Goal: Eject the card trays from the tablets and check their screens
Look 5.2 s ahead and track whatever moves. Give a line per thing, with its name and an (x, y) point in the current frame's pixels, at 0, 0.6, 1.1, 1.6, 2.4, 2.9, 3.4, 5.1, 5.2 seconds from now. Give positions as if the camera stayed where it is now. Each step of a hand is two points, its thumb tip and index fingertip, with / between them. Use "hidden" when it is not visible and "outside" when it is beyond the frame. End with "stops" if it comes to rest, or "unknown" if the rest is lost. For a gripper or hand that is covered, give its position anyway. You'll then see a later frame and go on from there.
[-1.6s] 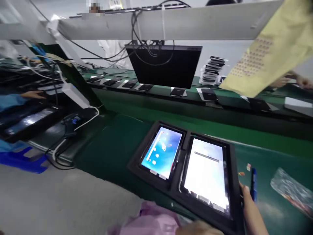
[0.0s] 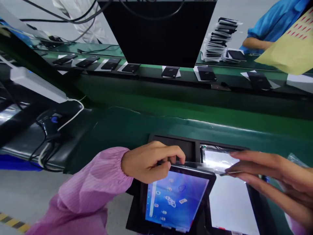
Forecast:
tablet with blue home screen: (175, 198) (172, 205) (167, 208) (166, 212) (169, 191) (171, 160) stops
tablet with white screen: (230, 193) (230, 193) (230, 193) (230, 193) (230, 193) (230, 193) (230, 193) (272, 200) (275, 202)
small orange card tray: hidden (201, 175) (169, 173) (167, 161) (166, 149) (173, 126) (171, 125) stops
small white and red card tray: (261, 155) (261, 155) (261, 155) (261, 155) hidden hidden (271, 153) hidden hidden
left hand: (170, 164)/(182, 167) (178, 184)/(176, 177) (159, 171)/(151, 170) (160, 172)/(151, 173) (147, 144)/(162, 150) (177, 124)/(166, 117) (215, 152)/(209, 151) outside outside

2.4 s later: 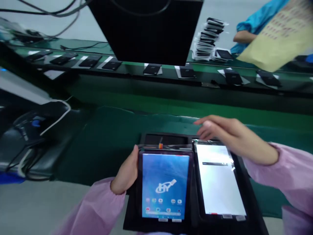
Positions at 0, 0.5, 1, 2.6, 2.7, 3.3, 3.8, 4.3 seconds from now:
tablet with blue home screen: (165, 185) (165, 156) stops
tablet with white screen: (220, 179) (220, 179) (220, 179) (252, 181) (254, 183) (262, 192) (251, 187) (249, 185)
small orange card tray: (160, 146) (166, 123) (164, 122) stops
small white and red card tray: hidden hidden (254, 142) hidden outside outside (290, 178) hidden
left hand: (141, 140)/(156, 147) (170, 120)/(159, 115) (206, 145)/(201, 145) (297, 171)/(304, 177) (295, 176)/(308, 182) outside/(303, 177) (290, 180)/(297, 199) (290, 170)/(278, 176)
right hand: (204, 125)/(196, 127) (246, 145)/(244, 143) (258, 140)/(256, 143) unknown

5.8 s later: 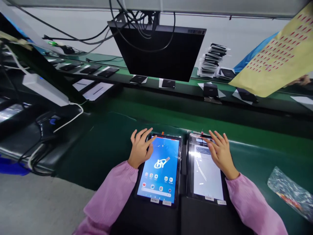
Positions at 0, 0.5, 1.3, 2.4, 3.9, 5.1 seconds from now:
black foam tray: (183, 191) (183, 191) (183, 191) (183, 191) (183, 191) (184, 183)
small white and red card tray: (202, 133) (202, 133) (203, 132) (202, 133) (243, 170) (243, 170)
left hand: (150, 142)/(157, 137) (150, 146)/(158, 139) (179, 166)/(176, 144) (198, 200)/(192, 165) (157, 202)/(140, 172) (128, 202)/(125, 181)
right hand: (208, 145)/(202, 138) (203, 147)/(199, 140) (204, 131)/(206, 134) (202, 132)/(204, 133) (230, 145)/(232, 141) (160, 134)/(164, 134)

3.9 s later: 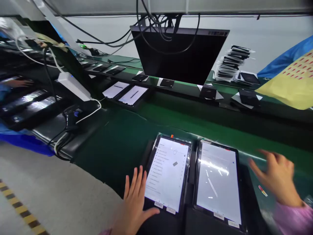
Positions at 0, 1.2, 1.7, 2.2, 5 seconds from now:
black foam tray: (191, 199) (193, 195) (194, 168) (206, 119) (249, 128)
tablet with blue home screen: (167, 173) (166, 173) (174, 148) (192, 105) (237, 118)
tablet with white screen: (219, 183) (219, 187) (218, 158) (222, 110) (264, 120)
tablet with white screen: (116, 89) (116, 89) (116, 89) (116, 89) outside
left hand: (160, 207)/(146, 172) (132, 200)/(131, 179) (138, 161)/(143, 149) (177, 116)/(174, 115) (140, 234)/outside
right hand: (247, 160)/(250, 155) (169, 136)/(173, 137) (208, 98)/(210, 102) unknown

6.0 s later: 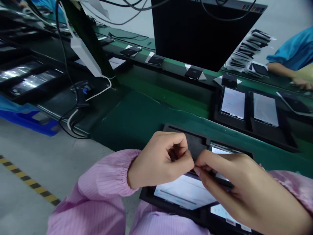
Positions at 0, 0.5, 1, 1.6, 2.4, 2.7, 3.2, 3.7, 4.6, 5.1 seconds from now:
small orange card tray: (195, 160) (188, 156) (186, 133) (184, 117) stops
tablet with white screen: (185, 190) (188, 181) (186, 161) (185, 148) stops
left hand: (186, 157)/(174, 160) (179, 139)/(184, 146) unknown
right hand: (203, 169)/(204, 182) (216, 151)/(211, 146) (237, 162)/(236, 150) (258, 184)/(249, 171) (241, 166)/(238, 156) (239, 167)/(236, 156) (238, 169)/(239, 156) (244, 171)/(243, 156) (199, 117)/(196, 118) (183, 116)/(186, 119)

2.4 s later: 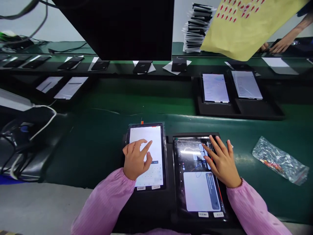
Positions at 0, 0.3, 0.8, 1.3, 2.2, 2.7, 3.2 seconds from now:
left hand: (147, 151)/(152, 143) (148, 152)/(152, 143) (150, 150)/(151, 140) (131, 142)/(138, 131) (134, 163)/(142, 153) (128, 144)/(133, 133) (132, 143)/(137, 133)
right hand: (205, 156)/(202, 145) (204, 156)/(200, 146) (205, 159)/(201, 146) (209, 159)/(203, 146) (152, 119)/(152, 120) (137, 123)/(144, 124) (137, 123)/(144, 124)

